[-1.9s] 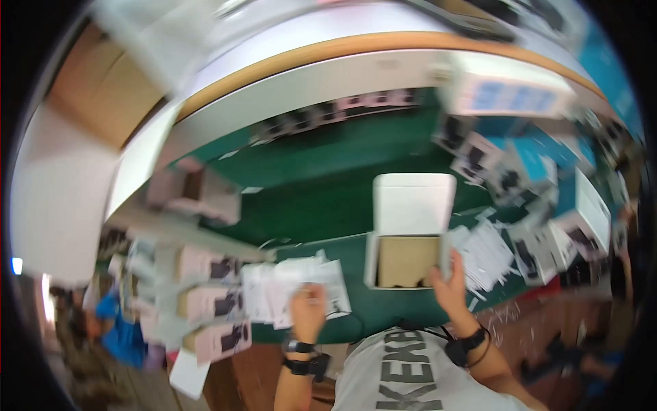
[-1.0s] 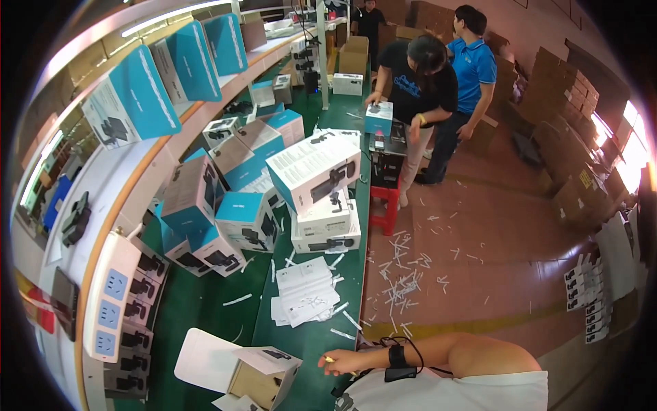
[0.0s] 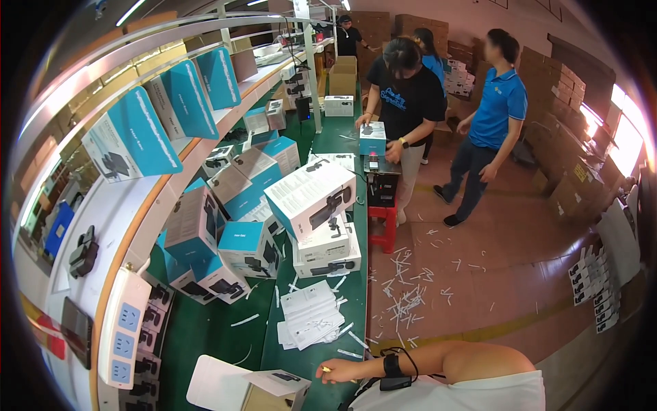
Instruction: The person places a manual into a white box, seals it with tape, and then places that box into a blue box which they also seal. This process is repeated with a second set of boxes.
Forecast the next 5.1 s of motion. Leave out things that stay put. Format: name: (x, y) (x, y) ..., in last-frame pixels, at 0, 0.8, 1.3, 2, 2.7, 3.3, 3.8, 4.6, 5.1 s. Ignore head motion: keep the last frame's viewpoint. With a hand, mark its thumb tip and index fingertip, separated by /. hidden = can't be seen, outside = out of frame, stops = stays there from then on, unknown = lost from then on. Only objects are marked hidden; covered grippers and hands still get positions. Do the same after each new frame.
white product box with blue lid: (269, 394) outside (258, 403) (252, 410) (258, 408) (260, 410) (261, 409) outside outside
yellow utility knife: (325, 369) (297, 384) (293, 377) (297, 372) (285, 369) (271, 365) (272, 366) (269, 370) (366, 355)
left hand: outside outside outside outside (309, 401)/(269, 394) (302, 400)/(276, 390) (309, 402)/(279, 394) (308, 405)/(279, 396) (308, 410)/(279, 399)
right hand: (324, 379)/(318, 380) (293, 394)/(288, 390) (292, 390)/(275, 370) (296, 392)/(277, 375) (287, 375)/(286, 371) (266, 371)/(265, 367) (271, 376)/(268, 370) (266, 379)/(275, 373) (375, 363)/(375, 351)

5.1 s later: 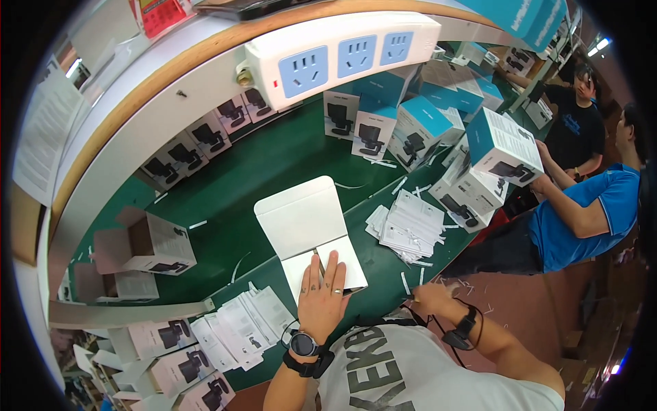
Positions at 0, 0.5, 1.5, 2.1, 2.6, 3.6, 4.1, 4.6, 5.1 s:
white product box with blue lid: (320, 265) (320, 272) (321, 274) (318, 274) (335, 267) (356, 250) (508, 110) stops
white product box with blue lid: (154, 246) (154, 246) (154, 246) (154, 246) (154, 246) hidden hidden hidden (170, 239)
yellow utility knife: (413, 297) (372, 247) (384, 290) (371, 303) (374, 289) (399, 286) (443, 289) (441, 296) (427, 304)
left hand: (346, 297)/(341, 267) (348, 301)/(338, 275) (312, 318)/(300, 293) (315, 313)/(305, 291) (344, 303)/(329, 263) (326, 280)/(295, 236) (471, 83)/(475, 96) (502, 110)/(471, 107) (212, 211)/(204, 204)
right hand: (412, 310)/(420, 301) (353, 229)/(341, 225) (362, 295)/(356, 272) (359, 299)/(354, 284) (362, 294)/(356, 280) (389, 288)/(383, 280) (436, 285)/(431, 283) (435, 291)/(430, 293) (426, 288)/(423, 285)

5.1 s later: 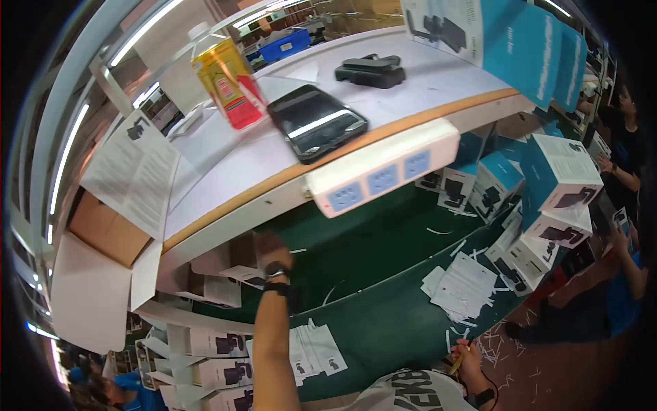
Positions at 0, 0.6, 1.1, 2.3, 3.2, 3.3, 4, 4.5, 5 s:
white product box with blue lid: (246, 262) (330, 283) (391, 314) (379, 322) (375, 321) (379, 321) (378, 325) (382, 324) hidden
yellow utility knife: (458, 361) (417, 320) (431, 342) (445, 342) (434, 327) (426, 320) (421, 316) (418, 306) (418, 310)
white paper manual: hidden hidden (286, 348) (332, 349) hidden hidden hidden hidden hidden
left hand: (287, 247)/(281, 240) (328, 313)/(327, 306) (294, 351)/(288, 351) (350, 349)/(319, 328) (353, 345)/(336, 328) (361, 343)/(340, 326) (399, 354)/(392, 321) (404, 354)/(395, 324) unknown
right hand: (461, 345)/(459, 343) (401, 332)/(406, 307) (423, 326)/(427, 311) (436, 341)/(431, 334) (418, 327)/(418, 319) (409, 327)/(415, 315) (412, 319)/(412, 311) (416, 309)/(416, 304) (416, 316)/(417, 313)

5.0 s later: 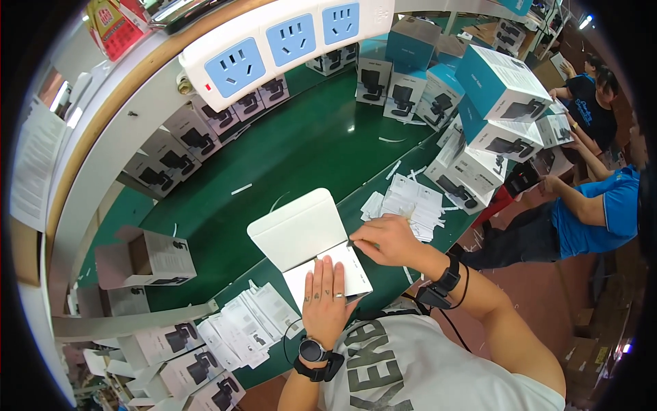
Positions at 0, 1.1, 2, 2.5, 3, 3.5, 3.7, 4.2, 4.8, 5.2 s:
white product box with blue lid: hidden (325, 267) (320, 270) (329, 285) (326, 286) (327, 277) (327, 277) (331, 276) (334, 272) (353, 249)
yellow utility knife: (359, 242) (425, 300) (365, 253) (391, 276) (392, 289) (387, 299) (382, 298) (379, 297) (375, 295) (390, 282)
right hand: (360, 250)/(359, 246) (416, 295)/(421, 289) (358, 253)/(352, 216) (382, 278)/(360, 269) (370, 306)/(363, 279) (368, 298)/(363, 282) (370, 298)/(365, 283) (366, 300)/(357, 292) (367, 295)/(357, 287) (385, 283)/(379, 275)

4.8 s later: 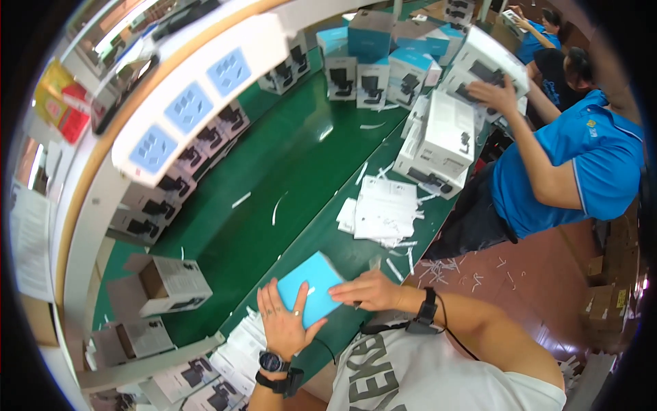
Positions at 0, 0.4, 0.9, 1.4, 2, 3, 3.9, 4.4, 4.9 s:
white product box with blue lid: (310, 290) (329, 263) (306, 123) (293, 146) stops
white product box with blue lid: (170, 285) (170, 285) (170, 285) (172, 284) (308, 275) (308, 275) (292, 278) (299, 280) (299, 281)
yellow utility knife: (355, 303) (368, 289) (438, 264) (423, 286) hidden hidden (370, 269) (334, 255) (340, 260)
left hand: (323, 322)/(304, 286) (328, 292)/(305, 251) (316, 141)/(289, 128) (174, 289)/(169, 287) (317, 314)/(317, 310) (251, 356)/(241, 358) (290, 314)/(260, 307) (339, 298)/(319, 273) (341, 298)/(321, 275)
right hand: (349, 304)/(335, 299) (364, 290)/(355, 284) (423, 263)/(420, 260) (412, 266)/(408, 266) (340, 272)/(338, 245) (342, 279)/(340, 257) (345, 277)/(340, 253) (331, 259)/(333, 251) (331, 259)/(333, 253)

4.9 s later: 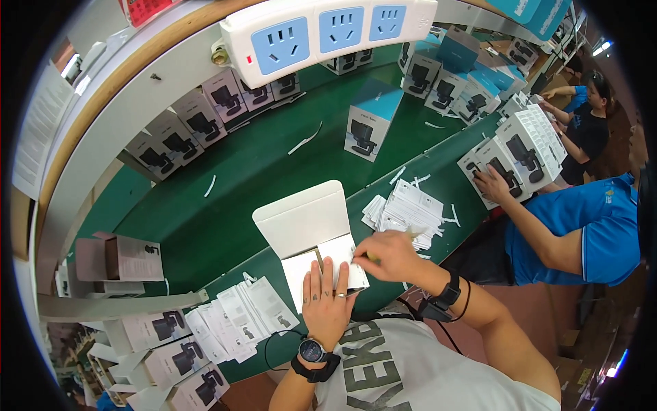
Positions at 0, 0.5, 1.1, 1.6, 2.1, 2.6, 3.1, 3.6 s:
yellow utility knife: (370, 256) (373, 235) (377, 254) (432, 269) (383, 245) (378, 273) (377, 290) hidden
right hand: (360, 252)/(366, 247) (358, 243)/(365, 237) (360, 258)/(356, 247) (419, 275)/(419, 272) (385, 211)/(372, 199) (360, 291)/(353, 268) (360, 298)/(352, 274) (357, 290)/(352, 272)

